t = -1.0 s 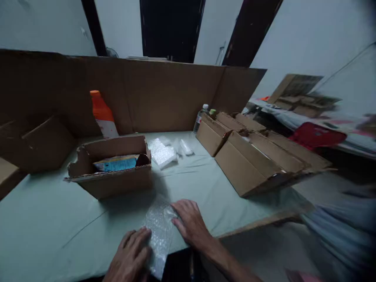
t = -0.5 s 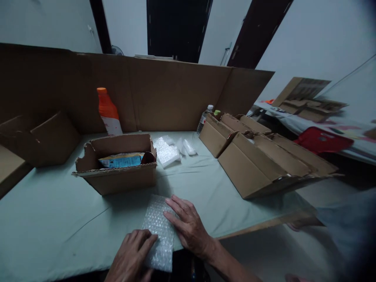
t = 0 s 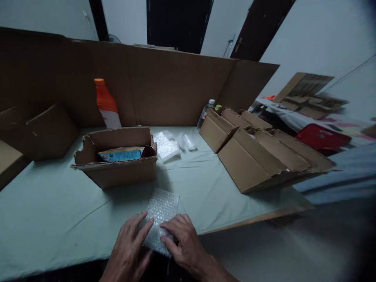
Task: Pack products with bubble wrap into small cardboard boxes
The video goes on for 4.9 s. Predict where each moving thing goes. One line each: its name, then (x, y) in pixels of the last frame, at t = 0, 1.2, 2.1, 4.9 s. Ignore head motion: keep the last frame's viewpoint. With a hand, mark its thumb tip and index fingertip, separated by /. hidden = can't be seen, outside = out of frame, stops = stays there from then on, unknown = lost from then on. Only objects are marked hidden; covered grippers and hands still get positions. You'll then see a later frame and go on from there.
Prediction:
small cardboard box with blue packet: (119, 158) (119, 158) (128, 156) (221, 173)
bubble wrap sheet: (160, 219) (161, 217) (181, 192) (209, 151)
left hand: (143, 241)/(152, 221) (148, 223)/(151, 209) (105, 165)/(112, 160) (193, 159)/(197, 153)
right hand: (163, 237)/(159, 228) (166, 234)/(162, 224) (188, 196)/(186, 201) unknown

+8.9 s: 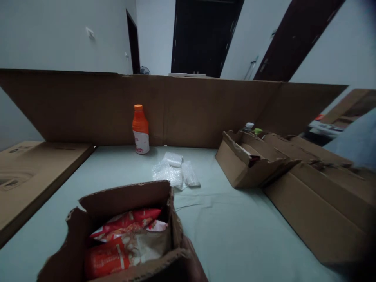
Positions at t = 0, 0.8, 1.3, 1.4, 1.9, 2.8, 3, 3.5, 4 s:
small cardboard box with red packets: (120, 239) (122, 210) (124, 191) stops
bubble wrap sheet: (190, 175) (191, 173) (221, 206) (226, 255) outside (223, 265) (211, 274) outside (206, 274)
right hand: (163, 269)/(166, 223) (190, 170)/(192, 170) (230, 229)/(224, 230) outside (219, 280)/(206, 255) outside outside outside outside/(209, 274)

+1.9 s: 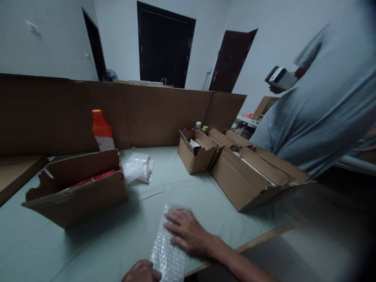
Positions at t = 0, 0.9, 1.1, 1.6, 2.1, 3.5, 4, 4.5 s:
small cardboard box with red packets: (79, 190) (79, 190) (79, 190) (79, 190) (79, 190) (84, 183) (87, 185) (59, 231)
bubble wrap sheet: (169, 247) (172, 228) (164, 237) (163, 246) (160, 239) (82, 195) (96, 181) (79, 231)
left hand: outside (159, 258)/(162, 228) (153, 266)/(162, 245) (151, 269)/(161, 251) (138, 251)/(130, 234) (65, 209)/(72, 203) (53, 209)/(35, 196) unknown
right hand: (172, 241)/(164, 227) (175, 270)/(169, 262) (183, 258)/(175, 249) (174, 266)/(166, 255) (169, 248)/(163, 238) (93, 188)/(93, 192) (134, 164)/(133, 164) (122, 236)/(113, 207)

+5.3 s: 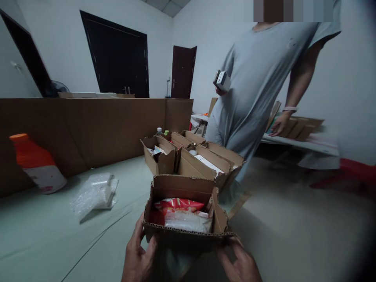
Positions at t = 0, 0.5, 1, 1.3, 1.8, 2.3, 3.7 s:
small cardboard box with red packets: (185, 215) (189, 199) (186, 182) stops
bubble wrap sheet: (187, 222) (186, 197) (181, 177) (183, 177) (180, 178) (160, 210) (154, 182)
left hand: (155, 232)/(149, 212) (166, 191)/(160, 187) (179, 206)/(175, 192) (184, 244)/(184, 227) (182, 242)/(185, 238) (159, 191)/(159, 191) (158, 173)/(154, 175)
right hand: (215, 242)/(211, 227) (204, 253)/(201, 234) (192, 228)/(188, 213) (210, 191)/(200, 187) (176, 176)/(174, 179) (178, 162)/(174, 161) (201, 145)/(203, 143)

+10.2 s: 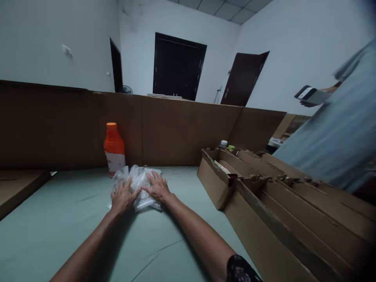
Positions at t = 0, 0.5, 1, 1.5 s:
left hand: (138, 186)/(130, 178) (127, 203)/(119, 189) outside/(98, 265) outside
right hand: (143, 187)/(146, 174) (150, 195)/(152, 181) (185, 277)/(177, 253) outside

